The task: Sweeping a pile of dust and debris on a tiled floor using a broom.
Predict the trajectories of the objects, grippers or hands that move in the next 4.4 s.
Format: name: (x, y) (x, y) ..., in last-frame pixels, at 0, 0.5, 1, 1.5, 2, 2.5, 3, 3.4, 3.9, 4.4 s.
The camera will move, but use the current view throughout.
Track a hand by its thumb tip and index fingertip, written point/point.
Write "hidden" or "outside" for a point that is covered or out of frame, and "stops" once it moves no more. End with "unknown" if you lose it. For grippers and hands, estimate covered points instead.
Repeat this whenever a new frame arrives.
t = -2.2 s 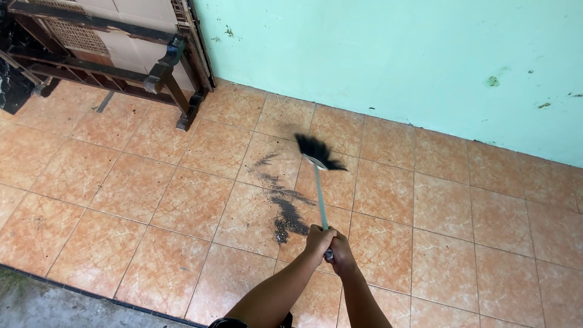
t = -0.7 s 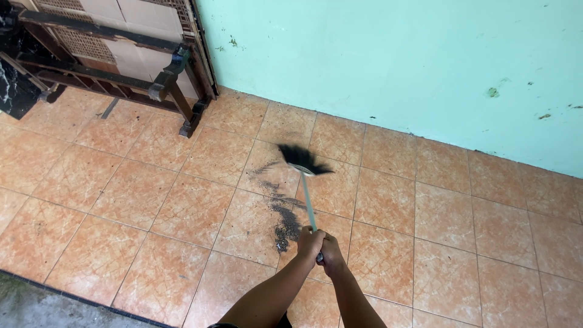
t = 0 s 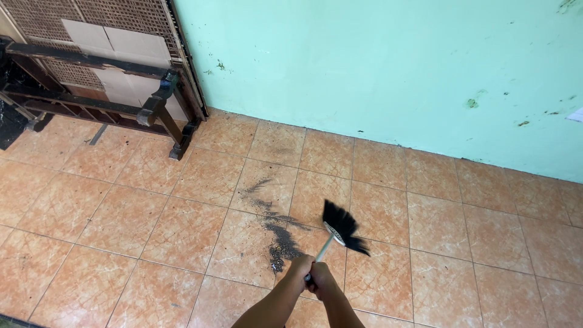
black-bristled broom with gray handle: (332, 237) (275, 227) (333, 228) (344, 263) (325, 267) (262, 265) (334, 281) (327, 290) (264, 288) (242, 277)
left hand: (315, 259)/(316, 267) (310, 271)/(305, 274) (331, 284)/(331, 281) (333, 298)/(336, 304) (313, 314)/(316, 322) (312, 322)/(304, 320) (335, 315)/(336, 319) outside outside outside
right hand: (309, 264)/(306, 273) (302, 277)/(297, 279) (323, 289)/(317, 287) (328, 305)/(323, 308) (307, 327)/outside outside/(302, 326) (327, 323)/outside outside outside outside

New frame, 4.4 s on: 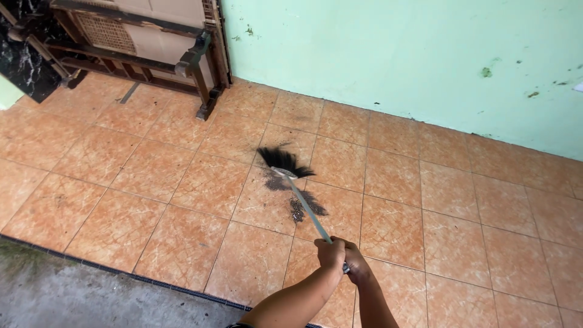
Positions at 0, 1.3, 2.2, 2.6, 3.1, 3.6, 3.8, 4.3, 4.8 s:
black-bristled broom with gray handle: (291, 182) (290, 178) (351, 216) (308, 207) (281, 191) (353, 233) (357, 236) (335, 234) (263, 222)
left hand: (338, 241)/(328, 241) (321, 226)/(318, 227) (342, 254)/(343, 256) (311, 252)/(313, 258) (317, 245)/(316, 250) (350, 266)/(352, 268) (346, 270)/(347, 271) (315, 274)/(315, 269) (294, 265)/(295, 264)
right hand: (330, 247)/(325, 240) (316, 232)/(310, 229) (335, 259)/(331, 258) (305, 259)/(302, 258) (314, 259)/(310, 251) (342, 270)/(339, 270) (338, 274)/(335, 273) (311, 281)/(309, 283) (294, 281)/(289, 272)

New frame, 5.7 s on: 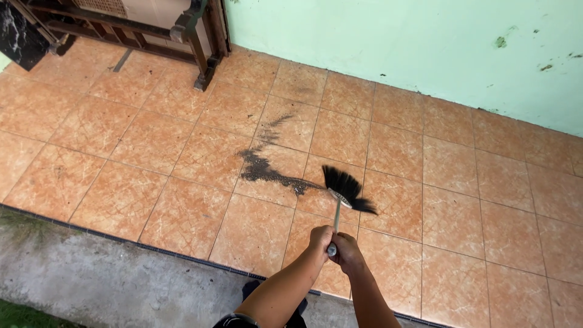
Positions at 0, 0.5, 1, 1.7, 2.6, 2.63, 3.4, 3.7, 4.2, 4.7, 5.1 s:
black-bristled broom with gray handle: (339, 203) (344, 204) (352, 198) (291, 192) (336, 199) (341, 203) (285, 215) (269, 204) (313, 235) (265, 225) (231, 213)
left hand: (334, 231)/(336, 233) (345, 237)/(350, 226) (360, 230)/(363, 230) (323, 225)/(326, 218) (368, 232)/(372, 226) (370, 234)/(374, 228) (317, 225)/(321, 219) (326, 221)/(332, 213) (356, 241)/(362, 235) (305, 237)/(311, 229) (290, 224)/(296, 217)
right hand: (329, 235)/(327, 239) (358, 226)/(351, 221) (347, 221)/(346, 227) (333, 209)/(334, 226) (425, 236)/(409, 254) (419, 235)/(405, 253) (367, 208)/(356, 225) (413, 217)/(392, 225) (401, 225)/(390, 240) (337, 222)/(329, 224) (339, 215)/(331, 214)

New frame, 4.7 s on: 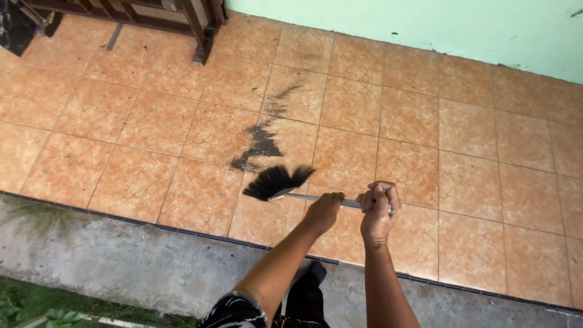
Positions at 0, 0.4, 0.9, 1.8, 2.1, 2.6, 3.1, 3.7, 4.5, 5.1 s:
black-bristled broom with gray handle: (299, 196) (266, 184) (353, 190) (374, 237) (360, 229) (312, 227) (367, 216) (358, 252) (262, 247) (303, 200)
left hand: (338, 206)/(343, 197) (325, 193)/(330, 186) (390, 200)/(392, 196) (403, 237)/(399, 232) (383, 229)/(382, 226) (351, 221)/(353, 214) (413, 219)/(415, 215) (398, 253)/(395, 244) (316, 231)/(322, 223) (374, 209)/(382, 204)
right hand: (381, 186)/(372, 189) (390, 177)/(381, 177) (436, 181)/(420, 184) (439, 217)/(431, 219) (411, 209)/(404, 211) (397, 205)/(387, 206) (510, 208)/(495, 207) (444, 217)/(433, 228) (377, 199)/(369, 212) (505, 215)/(474, 223)

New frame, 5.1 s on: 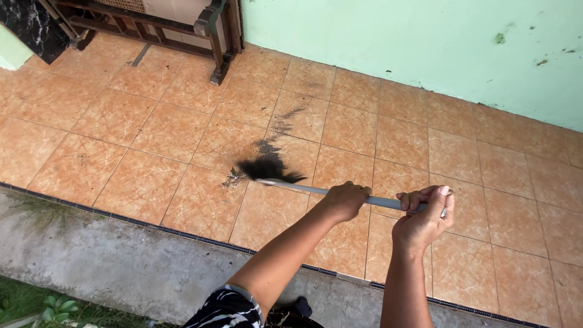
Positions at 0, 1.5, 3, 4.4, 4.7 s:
black-bristled broom with gray handle: (299, 188) (275, 193) (258, 202) (328, 197) (296, 193)
left hand: (356, 202)/(363, 198) (335, 213)/(341, 208) (314, 225)/(323, 214) (339, 241)/(335, 248) (321, 242)/(324, 253)
right hand: (445, 188)/(425, 197) (393, 207)/(392, 202) (358, 216)/(358, 210) (332, 252)/(330, 255) (316, 254)/(313, 258)

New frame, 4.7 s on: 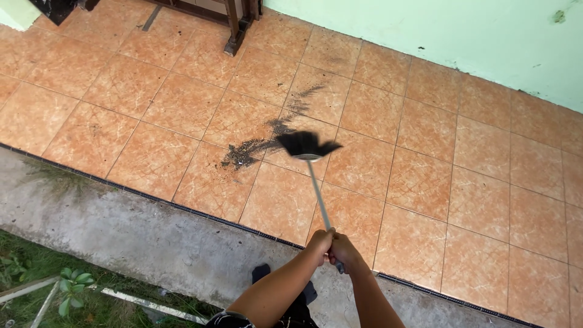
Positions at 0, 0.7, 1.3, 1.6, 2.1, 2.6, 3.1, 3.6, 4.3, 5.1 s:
black-bristled broom with gray handle: (313, 176) (310, 139) (333, 172) (286, 167) (315, 139) (344, 177) (291, 161) (286, 138) (323, 169) (262, 148)
left hand: (336, 228)/(338, 239) (337, 219)/(338, 221) (334, 224)/(336, 232) (320, 220)/(323, 227) (332, 209)/(328, 211) (331, 222)/(335, 227) (309, 215)/(314, 218) (321, 209)/(311, 208) (317, 217)/(321, 223) (307, 227)/(296, 223)
right hand: (330, 240)/(327, 244) (334, 229)/(332, 217) (327, 231)/(322, 229) (314, 226)/(308, 229) (325, 213)/(320, 206) (323, 226)/(318, 225) (305, 220)/(301, 219) (316, 215)/(311, 210) (310, 224)/(305, 226) (300, 232)/(297, 221)

